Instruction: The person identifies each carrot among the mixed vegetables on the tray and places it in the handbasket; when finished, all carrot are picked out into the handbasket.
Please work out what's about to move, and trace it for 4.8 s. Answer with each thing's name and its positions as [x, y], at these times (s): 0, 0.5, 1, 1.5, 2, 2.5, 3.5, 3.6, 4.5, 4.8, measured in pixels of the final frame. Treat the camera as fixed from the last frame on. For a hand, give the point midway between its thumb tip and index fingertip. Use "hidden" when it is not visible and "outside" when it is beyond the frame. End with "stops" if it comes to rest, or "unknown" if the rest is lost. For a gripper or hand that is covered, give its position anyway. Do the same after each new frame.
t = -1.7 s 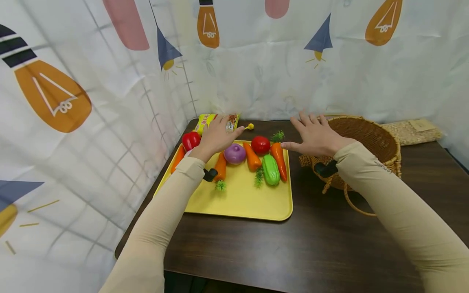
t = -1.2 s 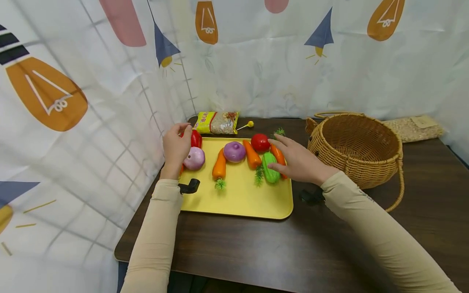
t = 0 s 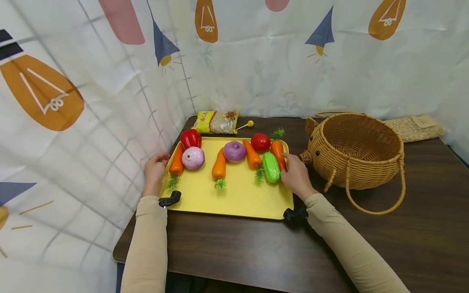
orange toy carrot with green leaves: [279, 155] [278, 155] [275, 154] [277, 152] [281, 146] [283, 136] [345, 112] [351, 112] [381, 123] [383, 129]
right hand: [276, 161] [273, 163] [274, 160] [276, 155] [279, 148] [283, 138] [353, 113] [361, 113] [394, 122] [394, 126]

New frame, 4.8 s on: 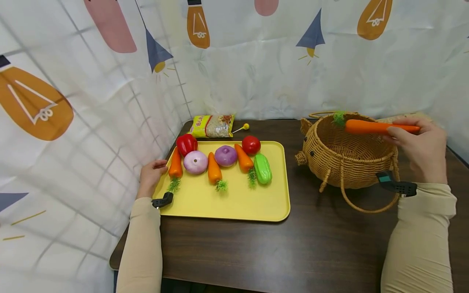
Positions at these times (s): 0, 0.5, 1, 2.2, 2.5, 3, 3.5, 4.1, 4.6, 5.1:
orange toy carrot with green leaves: [374, 128] [354, 131] [349, 135] hidden hidden [332, 150] stops
right hand: [385, 124] [364, 127] [357, 129] [316, 127] [288, 138] [249, 149] [232, 154] [230, 157] [235, 160] [237, 157]

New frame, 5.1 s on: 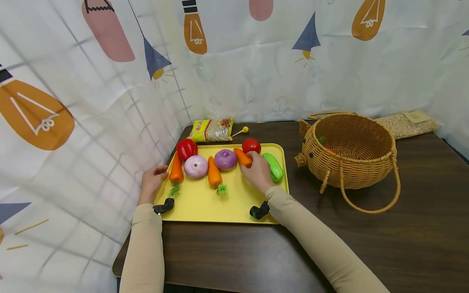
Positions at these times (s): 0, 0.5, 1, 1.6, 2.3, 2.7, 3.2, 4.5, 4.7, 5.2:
orange toy carrot with green leaves: [243, 158] [246, 147] [260, 143] [287, 124] [331, 117] [350, 118] [360, 124] [343, 132] [338, 141] [348, 152]
right hand: [237, 160] [243, 148] [260, 143] [292, 125] [339, 116] [360, 115] [371, 119] [346, 127] [345, 126] [334, 124]

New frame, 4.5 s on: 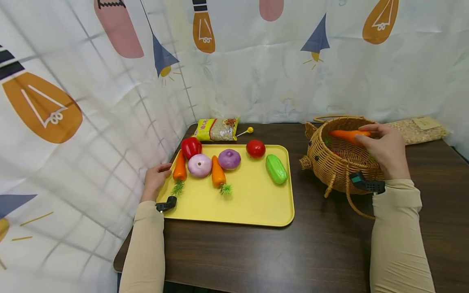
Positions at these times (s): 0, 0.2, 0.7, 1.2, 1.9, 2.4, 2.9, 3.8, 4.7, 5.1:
orange toy carrot with green leaves: [351, 136] [345, 145] [356, 156] stops
orange toy carrot with green leaves: [218, 173] [218, 173] [218, 173] [218, 173] [218, 173] [218, 173] [217, 171] [216, 169] [222, 168] [226, 162]
right hand: [354, 131] [353, 130] [342, 127] [301, 126] [250, 153] [221, 167] [208, 172] [208, 174] [219, 175] [225, 167]

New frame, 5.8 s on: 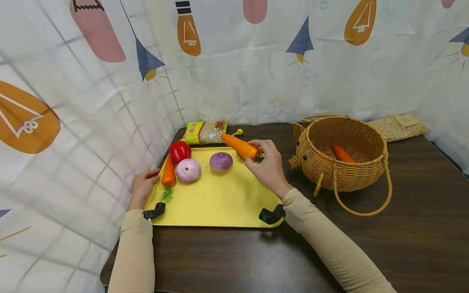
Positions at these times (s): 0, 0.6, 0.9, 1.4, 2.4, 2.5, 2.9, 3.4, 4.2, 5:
orange toy carrot with green leaves: [240, 146] [268, 128] [280, 124] [303, 118] [343, 124] [346, 124] [344, 131] [333, 136] [339, 151] hidden
right hand: [240, 151] [271, 130] [286, 125] [310, 118] [355, 119] [357, 120] [355, 125] [337, 131] [329, 138] [293, 133]

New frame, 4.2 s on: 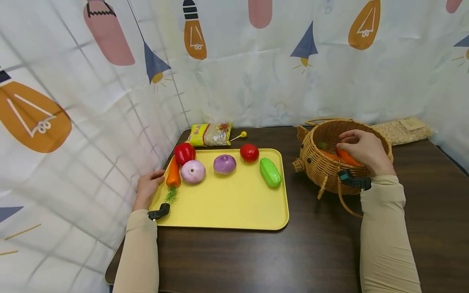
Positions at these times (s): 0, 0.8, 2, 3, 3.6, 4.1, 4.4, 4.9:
right hand: [333, 140] [298, 135] [207, 181] [176, 187] [166, 189] [162, 185] stops

